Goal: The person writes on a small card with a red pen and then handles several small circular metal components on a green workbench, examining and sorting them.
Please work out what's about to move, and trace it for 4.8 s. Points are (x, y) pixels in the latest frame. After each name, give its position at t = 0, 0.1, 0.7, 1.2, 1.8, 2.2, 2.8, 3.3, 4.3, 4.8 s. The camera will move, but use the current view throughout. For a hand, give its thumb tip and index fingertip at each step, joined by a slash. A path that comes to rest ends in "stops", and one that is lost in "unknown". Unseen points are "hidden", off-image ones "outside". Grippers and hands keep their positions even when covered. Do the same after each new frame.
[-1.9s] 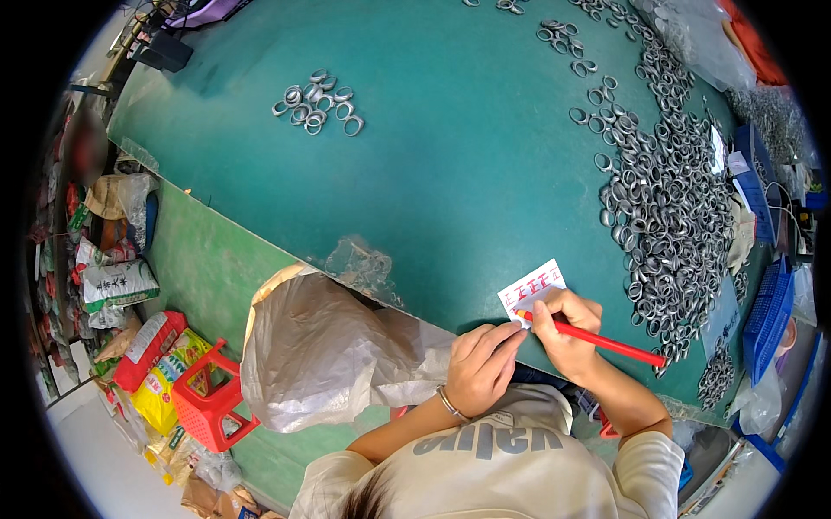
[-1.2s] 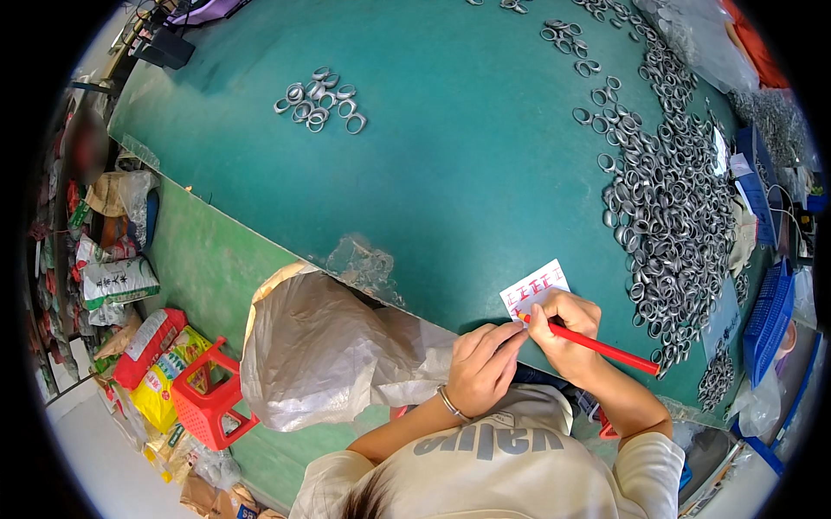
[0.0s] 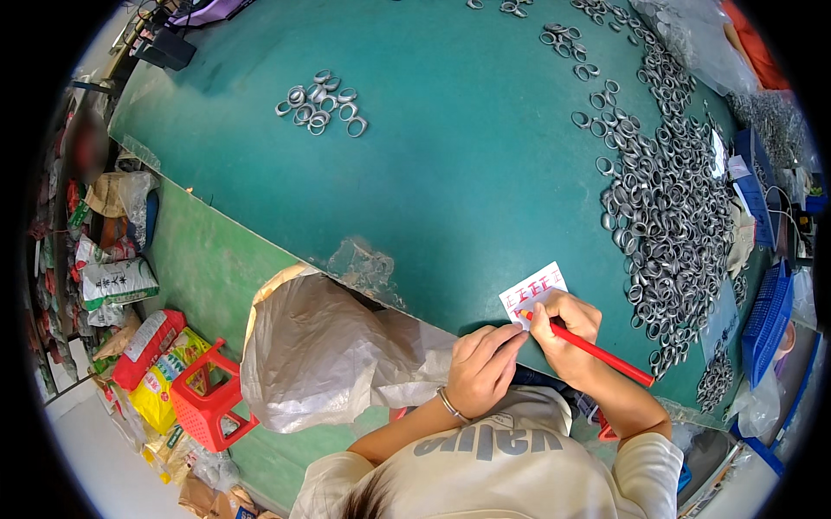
red pen: (587, 348) (587, 348) (590, 341) (593, 337) (618, 303) (596, 337) (756, 303) (741, 256) (754, 278) (754, 278)
small white card with tally marks: (532, 292) (532, 292) (533, 293) (533, 291) (530, 294) (557, 287) (750, 261) (741, 246) (756, 263) (756, 263)
left hand: (511, 355)/(523, 333) (511, 354)/(523, 333) (512, 354)/(523, 333) (511, 353)/(522, 331) (507, 307)/(506, 268) (533, 298)/(534, 278) (542, 314)/(562, 291) (543, 315)/(552, 285) (621, 240)/(636, 200) (558, 241)/(575, 199)
right hand: (532, 307)/(549, 319) (532, 307)/(548, 320) (531, 309)/(544, 321) (533, 308)/(547, 321) (584, 264)/(562, 277) (580, 295)/(587, 270) (754, 278)/(750, 275) (748, 273)/(747, 272) (623, 247)/(653, 218) (607, 297)/(636, 260)

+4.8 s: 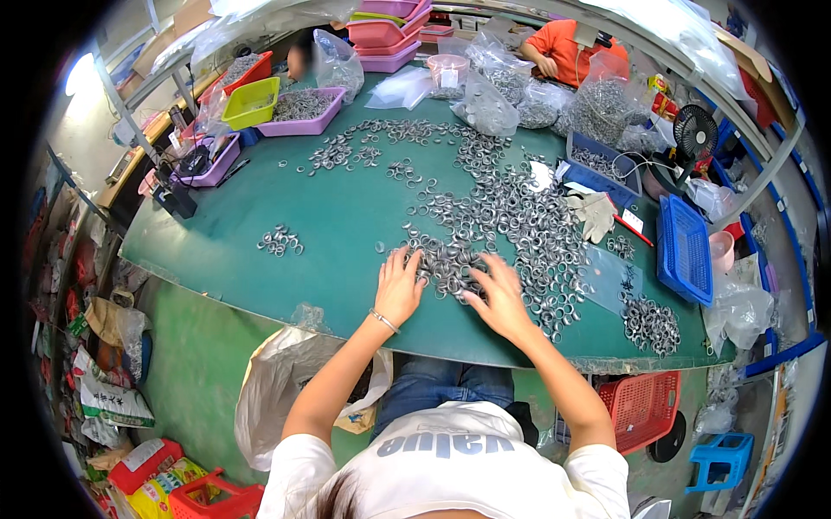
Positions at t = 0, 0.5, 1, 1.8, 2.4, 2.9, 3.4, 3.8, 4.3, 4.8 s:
large white woven sack: (299, 389) (299, 389) (308, 394) (305, 391) (305, 391) (305, 392) (296, 403) (248, 423) (246, 420) (267, 391)
left hand: (420, 282)/(416, 252) (395, 371)/(386, 347) (345, 405)/(341, 406) (493, 314)/(483, 275) (481, 307)/(475, 276) (377, 414)/(364, 400) (366, 452)/(359, 456) (310, 487)/(312, 486) (321, 484)/(323, 475) (346, 444)/(340, 435)
right hand: (465, 299)/(475, 269) (494, 305)/(515, 277) (459, 275)/(473, 250) (485, 234)/(500, 214) (473, 263)/(482, 232) (418, 364)/(413, 341) (354, 368)/(366, 376) (294, 429)/(308, 427) (315, 413)/(329, 419) (359, 364)/(368, 370)

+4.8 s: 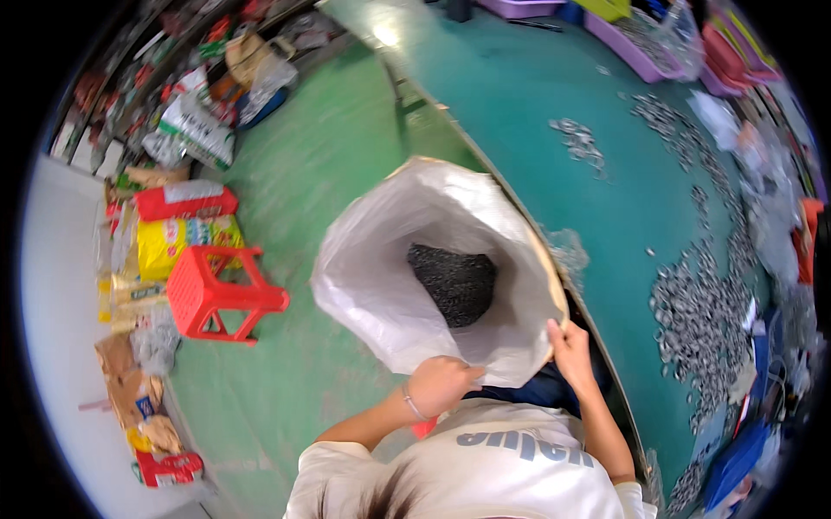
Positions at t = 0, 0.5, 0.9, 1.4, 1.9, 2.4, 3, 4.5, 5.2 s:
large white woven sack: (438, 272) (473, 292) stops
handful of metal rings: hidden hidden hidden hidden (682, 376) (663, 399) (650, 389) (637, 393) (643, 386)
silver metal ring: hidden hidden hidden hidden (684, 386) (671, 403) hidden hidden hidden
silver metal ring: hidden hidden hidden hidden hidden hidden hidden (675, 376) (652, 390)
left hand: (475, 390)/(474, 376) (623, 373)/(658, 342) (648, 349)/(676, 338) (675, 332)/(693, 322) (678, 378)/(683, 363) (666, 404)/(673, 394) (658, 378)/(665, 376) (646, 391)/(651, 390) (648, 395)/(651, 391)
right hand: (549, 325)/(546, 333) (663, 383)/(685, 371) (644, 377)/(668, 362) (690, 357)/(696, 353) (690, 389)/(686, 384) (670, 412)/(676, 409) (680, 377)/(689, 369) (657, 399)/(656, 397) (650, 398)/(647, 395)

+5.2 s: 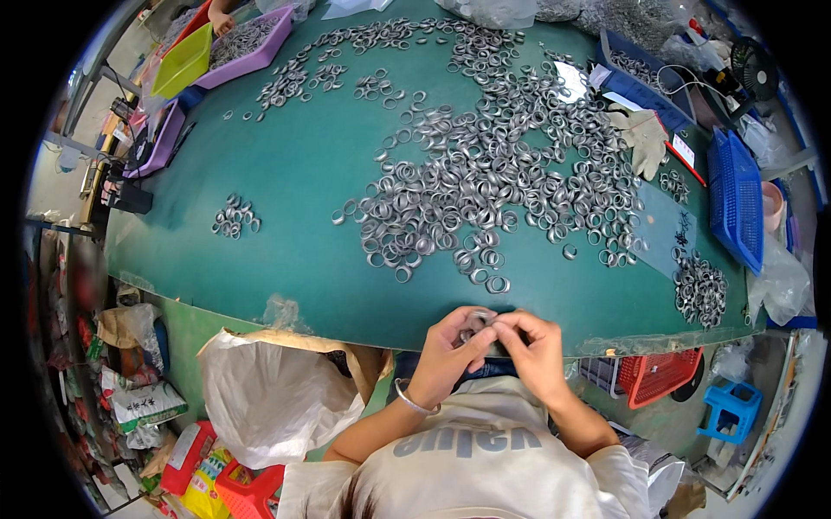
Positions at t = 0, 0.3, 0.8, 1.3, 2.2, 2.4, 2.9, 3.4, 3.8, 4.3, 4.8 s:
handful of metal rings: (473, 326) (466, 312) (461, 325) (463, 337) (463, 343) (455, 338) (453, 330) (443, 329) (449, 331) (448, 326) (439, 325)
silver metal ring: (495, 284) (496, 286) (502, 310) (486, 327) hidden hidden hidden hidden hidden hidden hidden
silver metal ring: (479, 275) (479, 275) (479, 275) (479, 275) (479, 275) (480, 275) (482, 320) hidden hidden hidden hidden
silver metal ring: hidden hidden hidden hidden hidden hidden (492, 260) (493, 275) (477, 317) (465, 321) hidden
left hand: (488, 329)/(495, 315) (476, 310)/(493, 306) (482, 326)/(487, 303) (492, 333)/(494, 313) (469, 326)/(479, 320) (458, 313)/(471, 308) (475, 325)/(479, 310) (465, 325)/(469, 309) (480, 329)/(476, 300) (462, 322)/(471, 302) (454, 318)/(458, 301)
right hand: (497, 326)/(493, 325) (507, 301)/(507, 289) (517, 303)/(503, 312) (500, 321)/(496, 323) (499, 294)/(502, 286) (483, 280)/(490, 266) (484, 304)/(486, 309) (496, 277)/(494, 260) (479, 313)/(476, 318) (477, 332)/(471, 320) (481, 278)/(483, 274)

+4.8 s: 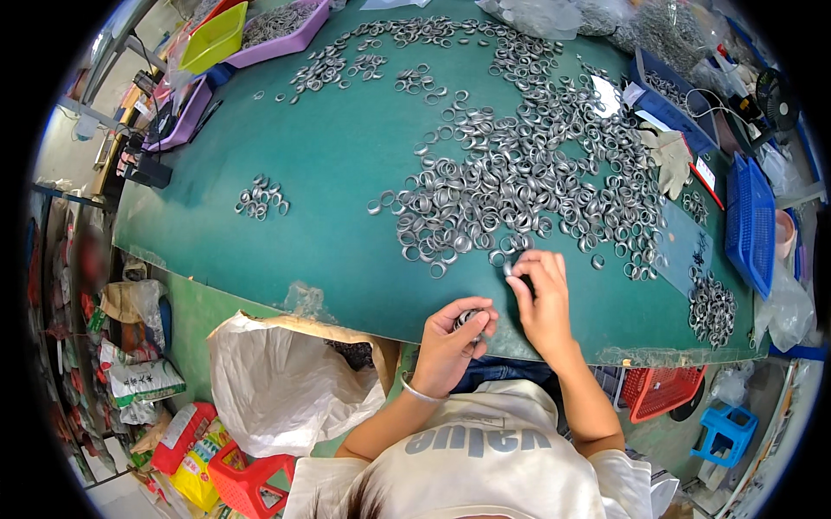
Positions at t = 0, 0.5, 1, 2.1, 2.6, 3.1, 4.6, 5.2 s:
handful of metal rings: (469, 323) (475, 324) (478, 338) (475, 326) (481, 325) (484, 335) (483, 314) (485, 327)
silver metal ring: hidden (527, 260) (532, 263) (498, 319) hidden hidden hidden hidden
left hand: (485, 317)/(489, 301) (495, 319)/(501, 307) (485, 305)/(494, 310) (494, 326)/(499, 303) (500, 327)/(505, 313) (490, 306)/(510, 310) (502, 305)/(510, 291) (495, 299)/(507, 291)
right hand: (513, 280)/(515, 276) (539, 270)/(543, 270) (537, 280)/(544, 273) (509, 317)/(498, 316) (512, 311)/(512, 313) (542, 286)/(543, 274) (542, 292)/(527, 300) (508, 316)/(509, 307)

